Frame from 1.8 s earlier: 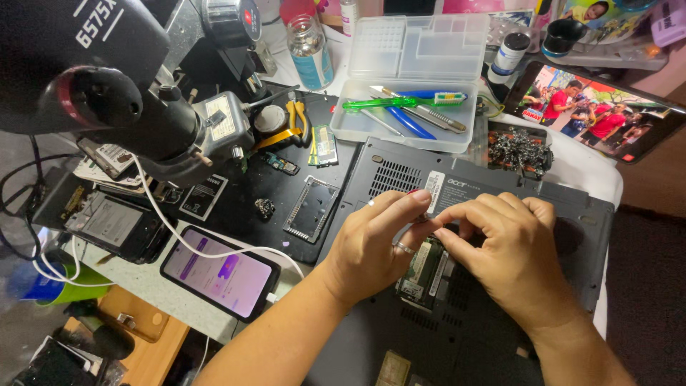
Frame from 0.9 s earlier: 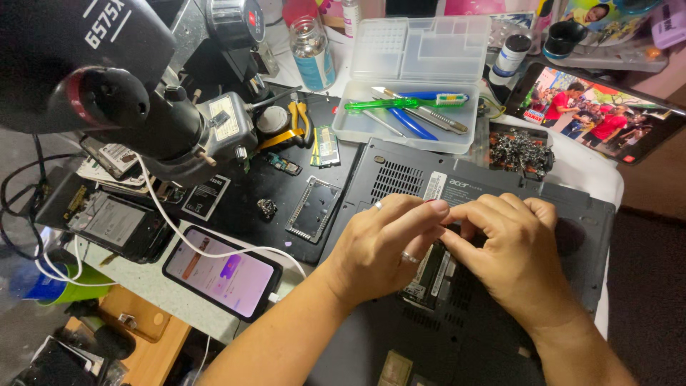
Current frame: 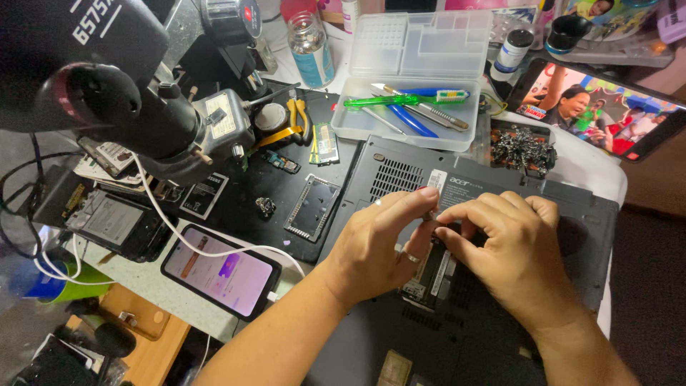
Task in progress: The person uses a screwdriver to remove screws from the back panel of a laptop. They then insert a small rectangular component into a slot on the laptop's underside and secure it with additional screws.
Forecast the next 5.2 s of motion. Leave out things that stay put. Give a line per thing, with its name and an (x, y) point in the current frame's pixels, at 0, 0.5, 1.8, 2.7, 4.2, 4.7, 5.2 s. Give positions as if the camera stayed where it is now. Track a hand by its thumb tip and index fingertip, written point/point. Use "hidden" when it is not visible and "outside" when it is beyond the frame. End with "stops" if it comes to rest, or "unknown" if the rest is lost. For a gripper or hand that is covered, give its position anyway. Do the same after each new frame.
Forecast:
silver precision screwdriver with red cap: (430, 210) (418, 210) (430, 214) (410, 209) (395, 207) (398, 211) (399, 198)
left hand: (429, 221)/(423, 191) (422, 220)/(408, 193) (426, 223)/(421, 192) (418, 215)/(399, 194) (412, 214)/(380, 191) (416, 218)/(386, 195) (417, 214)/(373, 175)

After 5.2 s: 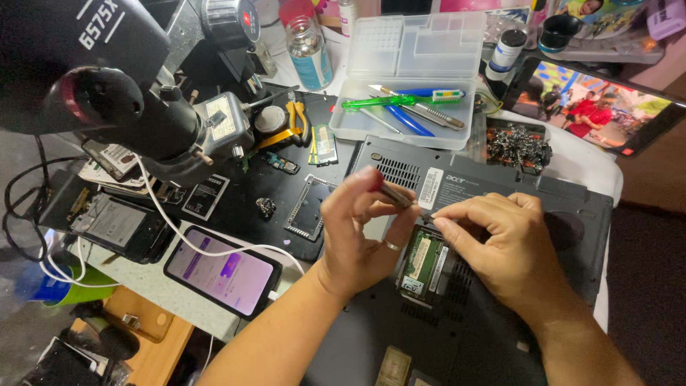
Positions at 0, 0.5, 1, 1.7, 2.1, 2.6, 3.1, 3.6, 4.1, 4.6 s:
silver precision screwdriver with red cap: (396, 195) (398, 188) (393, 185) (403, 200) (398, 204) (393, 206) (392, 217) (388, 212) (384, 201) (387, 201)
small rectangular metal piece: hidden hidden hidden hidden (434, 223) (448, 222) (455, 220) stops
left hand: (414, 211)/(369, 173) (414, 207)/(361, 156) (407, 203)/(355, 149) (416, 218)/(367, 169) (417, 218)/(362, 179) (417, 216)/(361, 187) (421, 226)/(368, 209) (419, 222)/(365, 201) (412, 208)/(360, 186) (412, 211)/(359, 186)
right hand: (439, 227)/(441, 223) (443, 229)/(440, 216) (448, 236)/(447, 224) (437, 237)/(433, 217) (447, 229)/(438, 216) (449, 230)/(438, 208) (454, 230)/(443, 209) stops

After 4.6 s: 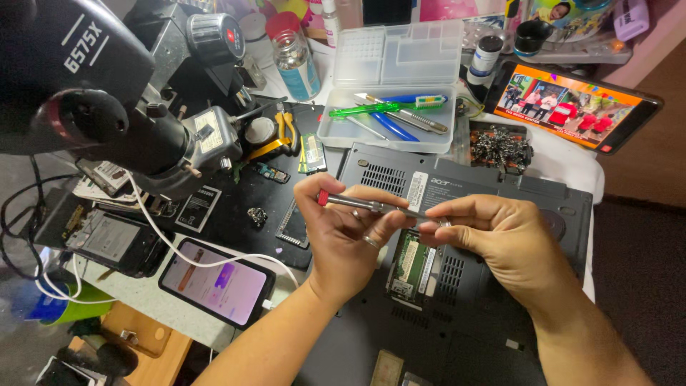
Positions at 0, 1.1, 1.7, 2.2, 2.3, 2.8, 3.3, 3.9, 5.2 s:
silver precision screwdriver with red cap: (372, 206) (367, 200) (363, 199) (375, 220) (381, 221) (384, 223) (388, 225) (398, 227) hidden
small rectangular metal piece: (445, 223) (439, 222) (444, 219) (466, 198) (466, 198) (464, 199) stops
left hand: (397, 215)/(344, 193) (391, 197)/(344, 176) (378, 194)/(333, 171) (393, 226)/(370, 189) (397, 227)/(375, 190) (399, 228)/(386, 196) (399, 230)/(387, 200) (407, 231)/(402, 201) (409, 226)/(403, 204)
right hand: (441, 231)/(431, 216) (437, 232)/(430, 215) (440, 229)/(433, 210) (459, 205)/(457, 186) (458, 206)/(456, 187) (456, 207)/(453, 187) stops

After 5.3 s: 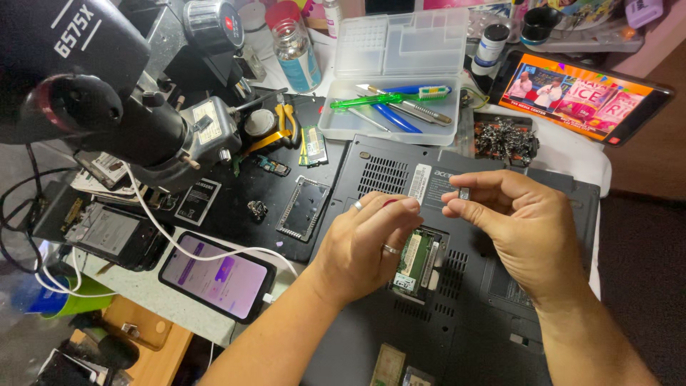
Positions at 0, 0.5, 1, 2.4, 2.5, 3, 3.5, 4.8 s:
silver precision screwdriver with red cap: hidden hidden hidden (190, 362) (190, 358) (236, 337) (285, 315) hidden
small rectangular metal piece: (464, 194) (464, 194) (457, 198) hidden hidden hidden (470, 274) (539, 216)
left hand: (412, 222)/(407, 198) (415, 219)/(408, 197) (408, 218)/(396, 200) (214, 337)/(206, 330) (216, 343)/(209, 331) (262, 337)/(175, 335) (297, 319)/(240, 295) (435, 348)/(440, 352)
right hand: (458, 202)/(453, 182) (458, 202)/(454, 182) (448, 209)/(445, 189) (318, 193)/(315, 192) (319, 195)/(313, 193) (460, 253)/(446, 236) (482, 287)/(474, 269) (531, 224)/(542, 205)

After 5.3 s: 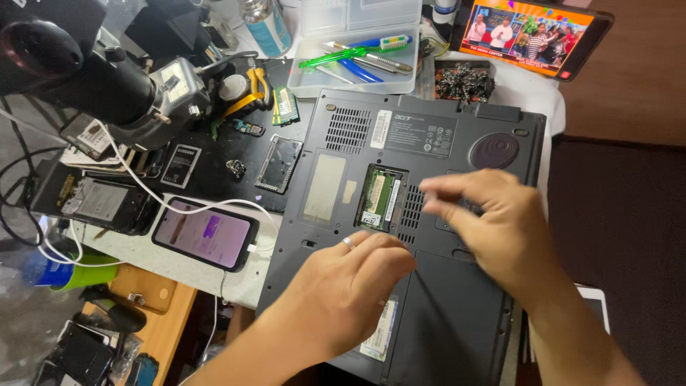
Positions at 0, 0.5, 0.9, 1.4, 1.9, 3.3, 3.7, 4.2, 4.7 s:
small rectangular metal piece: (430, 197) hidden hidden hidden (409, 224) stops
left hand: (387, 280)/(404, 265) (371, 324)/(363, 294) (414, 301)/(406, 283) (405, 298)/(398, 287) (429, 292)/(428, 273) (415, 269)/(405, 243) (402, 270)/(390, 244) stops
right hand: (432, 207)/(428, 191) (423, 237)/(416, 220) (428, 236)/(419, 218) (424, 232)/(415, 215) (423, 238)/(414, 213) (421, 261)/(422, 247) (432, 255)/(423, 239) stops

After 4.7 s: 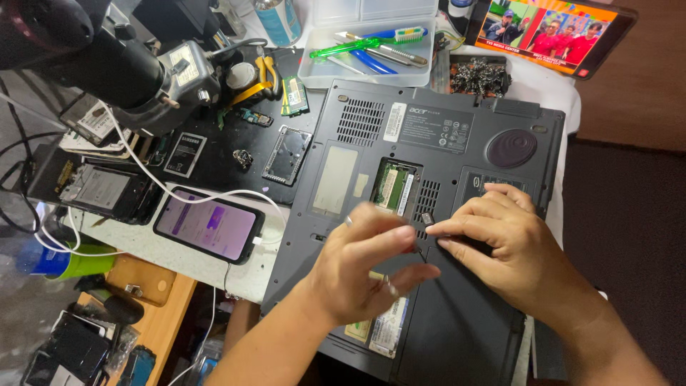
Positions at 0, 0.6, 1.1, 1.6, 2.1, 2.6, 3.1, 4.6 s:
left hand: (420, 264)/(407, 237) (415, 254)/(400, 220) (415, 252)/(404, 221) (416, 252)/(403, 222) (418, 254)/(412, 225) (417, 253)/(411, 227) (419, 254)/(408, 230) (420, 256)/(416, 231)

